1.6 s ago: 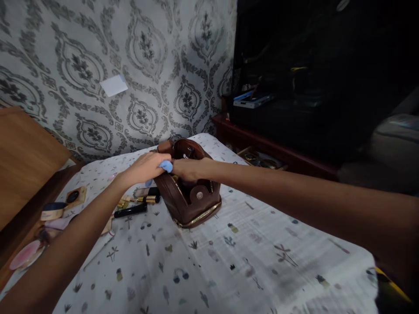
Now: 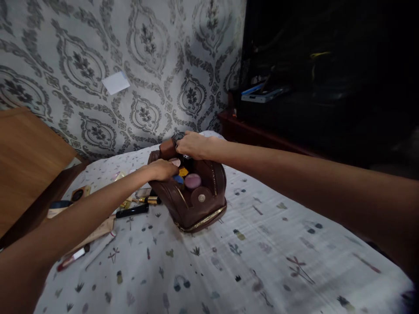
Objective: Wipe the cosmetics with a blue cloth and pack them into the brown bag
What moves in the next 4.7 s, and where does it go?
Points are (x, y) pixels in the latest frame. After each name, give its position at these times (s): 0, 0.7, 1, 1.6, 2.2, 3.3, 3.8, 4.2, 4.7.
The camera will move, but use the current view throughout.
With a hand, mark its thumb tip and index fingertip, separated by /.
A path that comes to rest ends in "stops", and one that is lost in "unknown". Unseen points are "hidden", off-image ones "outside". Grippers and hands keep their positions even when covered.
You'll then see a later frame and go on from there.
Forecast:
blue cloth: (178, 179) (177, 170) (176, 166) (180, 163) (182, 167) (185, 170) stops

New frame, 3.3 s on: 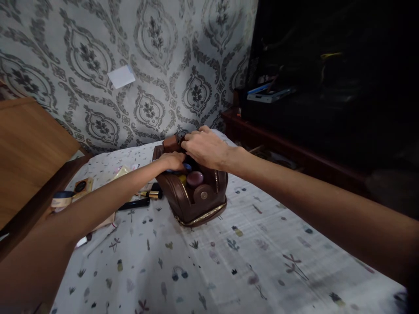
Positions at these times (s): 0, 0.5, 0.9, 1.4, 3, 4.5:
blue cloth: (187, 167) (187, 167) (186, 166) (187, 167) (182, 173) (181, 172)
dark bottle with shiny cap: hidden (193, 157) (189, 155) (188, 156) (185, 151) (190, 153)
left hand: (187, 172)/(184, 162) (187, 173)/(184, 166) (186, 171)/(184, 165) (188, 174)/(184, 163) (181, 178)/(183, 170) (177, 175)/(181, 170)

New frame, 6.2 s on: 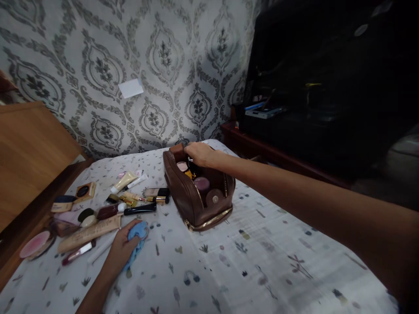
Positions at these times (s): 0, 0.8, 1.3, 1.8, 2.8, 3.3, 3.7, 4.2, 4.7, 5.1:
blue cloth: (137, 235) (139, 232) (142, 231) (144, 231) (105, 211) (101, 206) (125, 219) (119, 185) (107, 205) (138, 218)
dark red bottle with white cap: (109, 211) (109, 211) (109, 211) (109, 211) (115, 208) (113, 202) (139, 212) (139, 218) stops
pale yellow tube with black cap: (124, 181) (124, 181) (124, 181) (124, 181) (124, 181) (124, 181) (124, 181) (126, 179) (109, 190) (102, 195)
left hand: (142, 232)/(146, 225) (141, 237)/(146, 228) (142, 238)/(146, 230) (143, 238)/(148, 227) (98, 217)/(106, 204) (103, 211)/(102, 207) (129, 222)/(131, 213) (119, 188)/(117, 183) (113, 190)/(111, 185) (133, 219)/(139, 214)
right hand: (191, 157)/(188, 155) (147, 226)/(148, 225) (150, 195)/(150, 189) (148, 199)/(151, 193) (152, 193)/(153, 187) (149, 202)/(150, 192) (127, 216)/(134, 206) (132, 218)/(139, 216) (135, 224)/(139, 209) (136, 222)/(138, 208)

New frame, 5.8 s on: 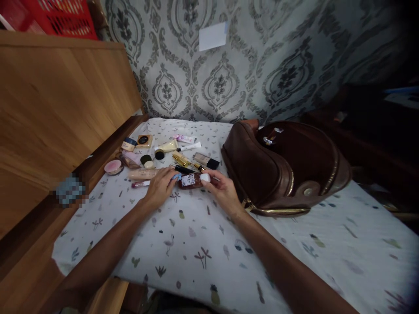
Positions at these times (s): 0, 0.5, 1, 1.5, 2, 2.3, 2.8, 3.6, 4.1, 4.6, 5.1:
blue cloth: (177, 177) (194, 186) (182, 186) (174, 186) (189, 188) (175, 191) (186, 189) (198, 193) (188, 188) (173, 209) (182, 206)
dark red bottle with white cap: (192, 181) (196, 187) (195, 186) (194, 187) (198, 187) (195, 189) (196, 188) (197, 197) (193, 198) (193, 202) (194, 211)
left hand: (176, 176)/(180, 174) (190, 185)/(198, 178) (183, 185)/(189, 181) (178, 182)/(182, 182) (189, 187)/(196, 182) (176, 188)/(183, 185) (187, 189)/(194, 184) (196, 194)/(199, 195) (189, 187)/(194, 185) (175, 204)/(182, 200) (192, 202)/(196, 200)
right hand: (202, 180)/(201, 174) (203, 189)/(201, 179) (205, 186)/(206, 178) (206, 185)/(206, 180) (206, 186)/(204, 178) (205, 186)/(204, 181) (205, 187)/(203, 179) (205, 188)/(205, 181) (202, 189)/(204, 183) (201, 192)/(202, 185) (202, 200)/(197, 191)

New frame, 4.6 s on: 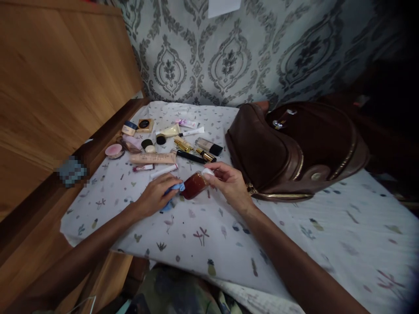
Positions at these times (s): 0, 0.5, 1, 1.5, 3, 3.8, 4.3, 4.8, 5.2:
blue cloth: (174, 192) (183, 189) (180, 197) (185, 189) (205, 176) (185, 185) (181, 187) (187, 185) (185, 195)
dark red bottle with white cap: (194, 185) (195, 193) (198, 193) (201, 185) (202, 180) (203, 175) (197, 178) (200, 179) (206, 183)
left hand: (176, 187)/(183, 183) (193, 185)/(197, 183) (191, 203)/(193, 185) (199, 198)/(196, 176) (197, 174)/(208, 166) (178, 190)/(194, 188) (191, 187)/(192, 167) (194, 190)/(193, 179) (203, 193)/(201, 173)
right hand: (203, 175)/(204, 168) (203, 182)/(198, 174) (206, 177)/(201, 172) (210, 168)/(213, 171) (211, 167)/(209, 168) (210, 167)/(213, 171) (209, 173)/(207, 169) (208, 171)/(209, 170) (213, 176)/(215, 174)

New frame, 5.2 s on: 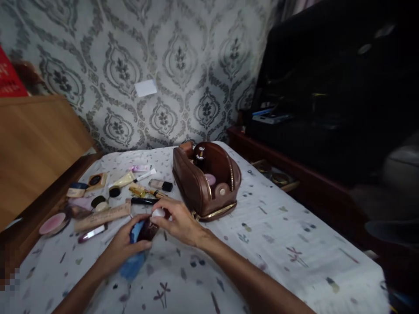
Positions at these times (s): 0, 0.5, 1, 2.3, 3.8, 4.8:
blue cloth: (134, 249) (161, 242) (183, 218) (189, 199) stops
dark red bottle with white cap: (150, 228) (180, 221) (205, 194) (211, 159) stops
left hand: (151, 239)/(150, 217) (171, 213)/(170, 208) (191, 176)/(193, 185) (180, 195)/(200, 181) stops
right hand: (150, 219)/(153, 216) (191, 210)/(189, 202) (224, 178)/(219, 172) (210, 158)/(207, 155) (210, 157)/(204, 153) (209, 160)/(203, 156)

